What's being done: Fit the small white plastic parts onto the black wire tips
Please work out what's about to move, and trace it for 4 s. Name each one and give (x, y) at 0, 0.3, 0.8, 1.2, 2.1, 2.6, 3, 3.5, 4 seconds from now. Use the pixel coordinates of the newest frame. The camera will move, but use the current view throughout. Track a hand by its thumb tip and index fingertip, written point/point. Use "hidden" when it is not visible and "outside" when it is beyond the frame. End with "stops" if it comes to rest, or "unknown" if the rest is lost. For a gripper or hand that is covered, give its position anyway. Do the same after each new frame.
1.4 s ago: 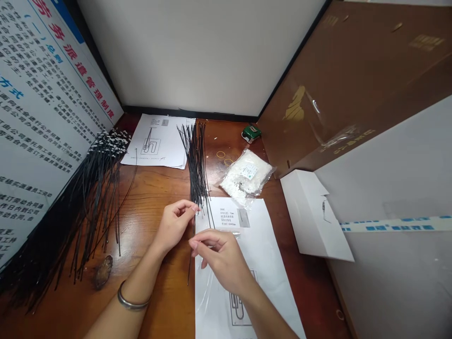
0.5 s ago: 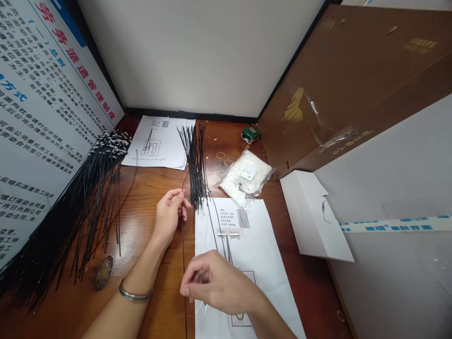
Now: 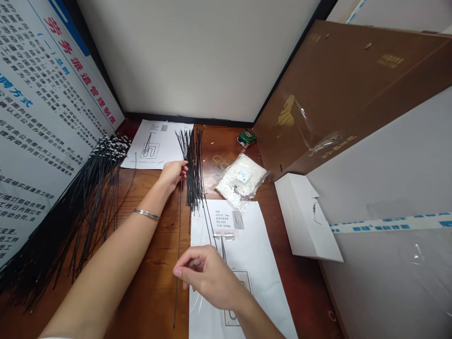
thin black wire: (179, 240) (168, 252) (164, 267) (172, 257) (168, 260) (176, 256) (193, 270) (194, 251) (198, 249)
left hand: (188, 163)/(187, 163) (182, 166)/(183, 166) (189, 196)/(193, 197) (180, 182)/(178, 184) (199, 194)/(198, 196) (206, 193)/(199, 198) (207, 193)/(197, 199) (199, 190)/(199, 198) (200, 195)/(197, 197)
right hand: (176, 269)/(175, 276) (162, 308)/(159, 313) (170, 302)/(168, 309) (146, 331)/(144, 331) (207, 194)/(208, 192) (201, 196)/(202, 194) (204, 193)/(205, 191) (202, 197)/(201, 195) (200, 198)/(198, 197)

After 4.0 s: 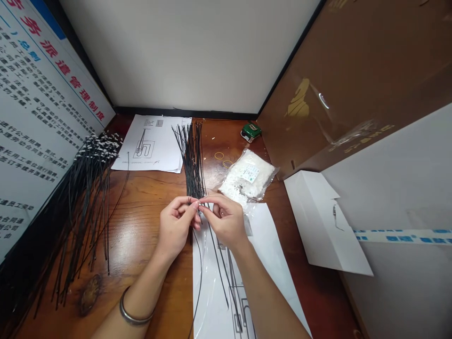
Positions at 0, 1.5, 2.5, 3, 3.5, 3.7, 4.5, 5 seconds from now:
thin black wire: (201, 268) (191, 277) (179, 281) (179, 289) (179, 293) (179, 293) (182, 287) (182, 286)
left hand: (201, 202)/(198, 203) (201, 203)/(198, 207) (205, 198)/(206, 200) (204, 202)/(204, 205) stops
right hand: (201, 205)/(198, 203) (203, 207)/(200, 207) (208, 197)/(208, 195) (206, 200)/(206, 198) (205, 201)/(207, 199) (205, 201)/(207, 200) (207, 202)/(206, 202) (206, 202)/(205, 203)

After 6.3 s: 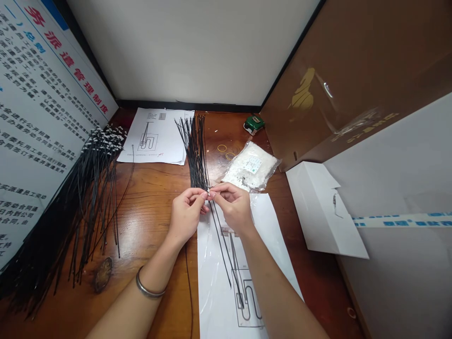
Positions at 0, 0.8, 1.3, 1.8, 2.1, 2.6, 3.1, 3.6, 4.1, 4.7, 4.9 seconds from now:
thin black wire: (188, 266) (189, 266) (200, 219) (79, 226) hidden hidden hidden hidden hidden hidden hidden
thin black wire: (227, 250) (227, 250) (227, 250) (227, 250) (227, 250) (224, 257) (225, 265) (185, 260) (190, 271) (180, 277) (175, 273)
small white plastic part: (209, 192) (208, 192) (241, 174) hidden hidden hidden hidden hidden hidden hidden hidden
left hand: (210, 193)/(207, 196) (209, 193)/(208, 195) (209, 209)/(212, 205) (117, 166)/(111, 165) (147, 173)/(139, 162) (186, 190)/(188, 193) (207, 197)/(212, 197) (198, 190)/(203, 187) (209, 198)/(208, 204) (208, 198)/(212, 205) (211, 202)/(214, 206)
right hand: (209, 192)/(211, 193) (209, 192)/(211, 192) (245, 174)/(243, 174) (214, 197)/(213, 201) (218, 202)/(215, 200) (221, 209)/(218, 213) (213, 225)/(211, 230) (251, 185)/(242, 183) (248, 183)/(244, 182) (247, 181)/(242, 182) (249, 176)/(244, 177)

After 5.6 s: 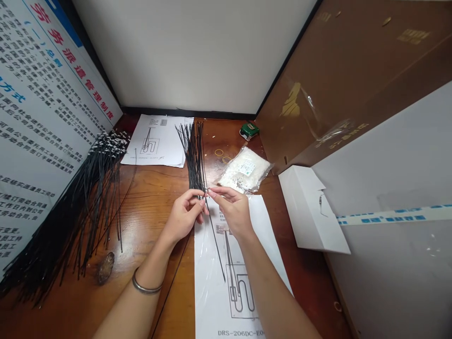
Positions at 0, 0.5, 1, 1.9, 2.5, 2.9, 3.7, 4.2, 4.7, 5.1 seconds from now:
thin black wire: (179, 259) (180, 258) (175, 260) (166, 267) (168, 255) (170, 254) (207, 203) stops
small white plastic part: (209, 190) (208, 194) (206, 195) (208, 192) (209, 197) stops
left hand: (208, 199)/(206, 199) (208, 194)/(205, 197) (208, 195)/(203, 195) (207, 194)/(205, 196) (210, 200)/(208, 206) (211, 201)/(210, 206) (210, 202)/(207, 208) (210, 204)/(208, 210) (211, 201)/(209, 205) (211, 200)/(208, 203)
right hand: (209, 192)/(210, 189) (207, 196)/(208, 193) (206, 198)/(205, 193) (210, 193)/(207, 190) (212, 196)/(213, 198) stops

